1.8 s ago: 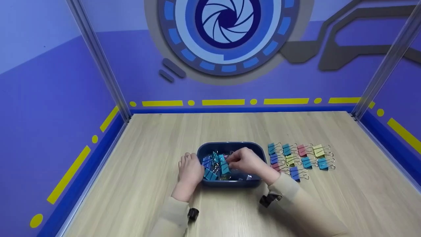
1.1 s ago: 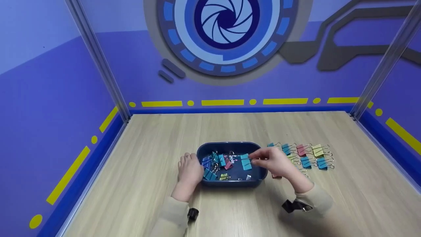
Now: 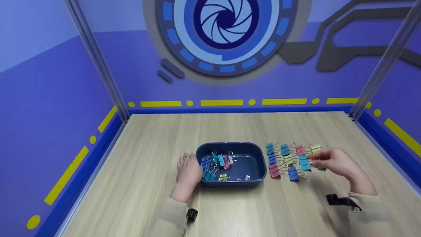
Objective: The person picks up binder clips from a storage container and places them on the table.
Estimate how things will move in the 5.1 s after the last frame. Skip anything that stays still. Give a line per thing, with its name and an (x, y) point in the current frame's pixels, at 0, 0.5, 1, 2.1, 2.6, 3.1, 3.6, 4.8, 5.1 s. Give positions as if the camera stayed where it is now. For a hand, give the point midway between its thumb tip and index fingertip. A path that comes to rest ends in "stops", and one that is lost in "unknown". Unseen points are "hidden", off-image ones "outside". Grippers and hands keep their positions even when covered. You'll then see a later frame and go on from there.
teal binder clip: (305, 163) (313, 172) (311, 176) stops
yellow binder clip: (223, 177) (223, 177) (223, 177) (223, 177) (223, 177) (223, 177) (222, 177) (236, 168) (249, 165)
right hand: (310, 163) (319, 172) (318, 176) (288, 162) (247, 169) (229, 178) (228, 177) (243, 168) (257, 165)

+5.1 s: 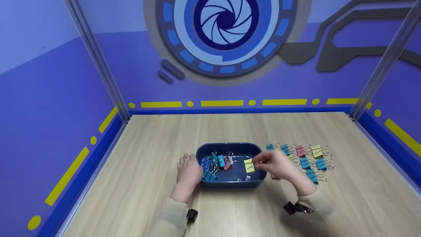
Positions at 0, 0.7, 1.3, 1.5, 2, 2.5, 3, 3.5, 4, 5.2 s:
yellow binder clip: (249, 165) (296, 161) (330, 170) (333, 174) (331, 177) stops
right hand: (257, 166) (302, 162) (337, 171) (339, 175) (338, 177) (335, 170) (305, 158) (266, 158) (240, 157) (237, 166)

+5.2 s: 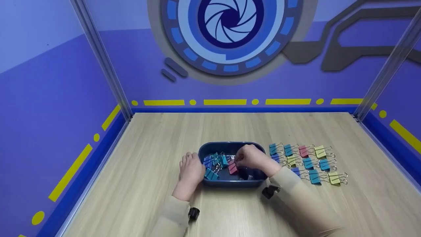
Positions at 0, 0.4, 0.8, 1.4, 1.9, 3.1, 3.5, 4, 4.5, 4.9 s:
pink binder clip: (232, 169) (235, 168) (239, 163) (264, 161) (282, 172) (280, 186) stops
right hand: (239, 165) (242, 165) (246, 161) (272, 160) (290, 171) (287, 185) (285, 181) (278, 166) (255, 160) (240, 159)

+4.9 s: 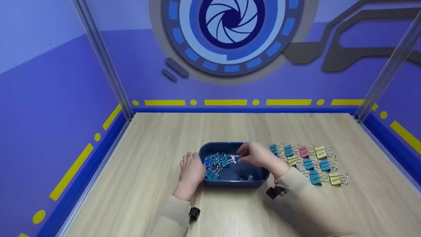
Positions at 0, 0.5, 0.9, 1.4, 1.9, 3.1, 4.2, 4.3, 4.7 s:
teal binder clip: (224, 161) (224, 161) (223, 161) (228, 162) (237, 160) (297, 182) (302, 188) stops
right hand: (241, 159) (232, 159) (229, 162) (233, 161) (244, 160) (302, 183) (308, 189) (308, 188) (310, 180)

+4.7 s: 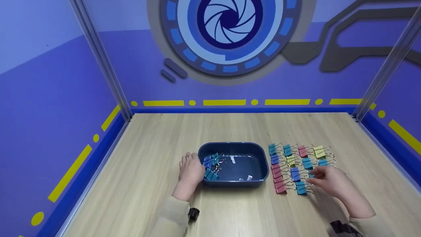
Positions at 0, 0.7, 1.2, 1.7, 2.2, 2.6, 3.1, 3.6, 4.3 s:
large teal binder clip: (210, 175) (210, 175) (210, 175) (210, 175) (210, 175) (209, 175) (213, 172) (224, 168) (265, 171)
right hand: (309, 180) (271, 167) (242, 164) (221, 168) (219, 172) (216, 174) (219, 170) (231, 166) (272, 169)

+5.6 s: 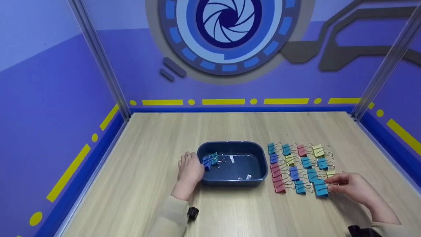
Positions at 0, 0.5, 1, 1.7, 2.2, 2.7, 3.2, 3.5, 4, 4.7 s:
right hand: (328, 187) (326, 188) (327, 185) (309, 167) (273, 162) (247, 158) (228, 156) (225, 155) stops

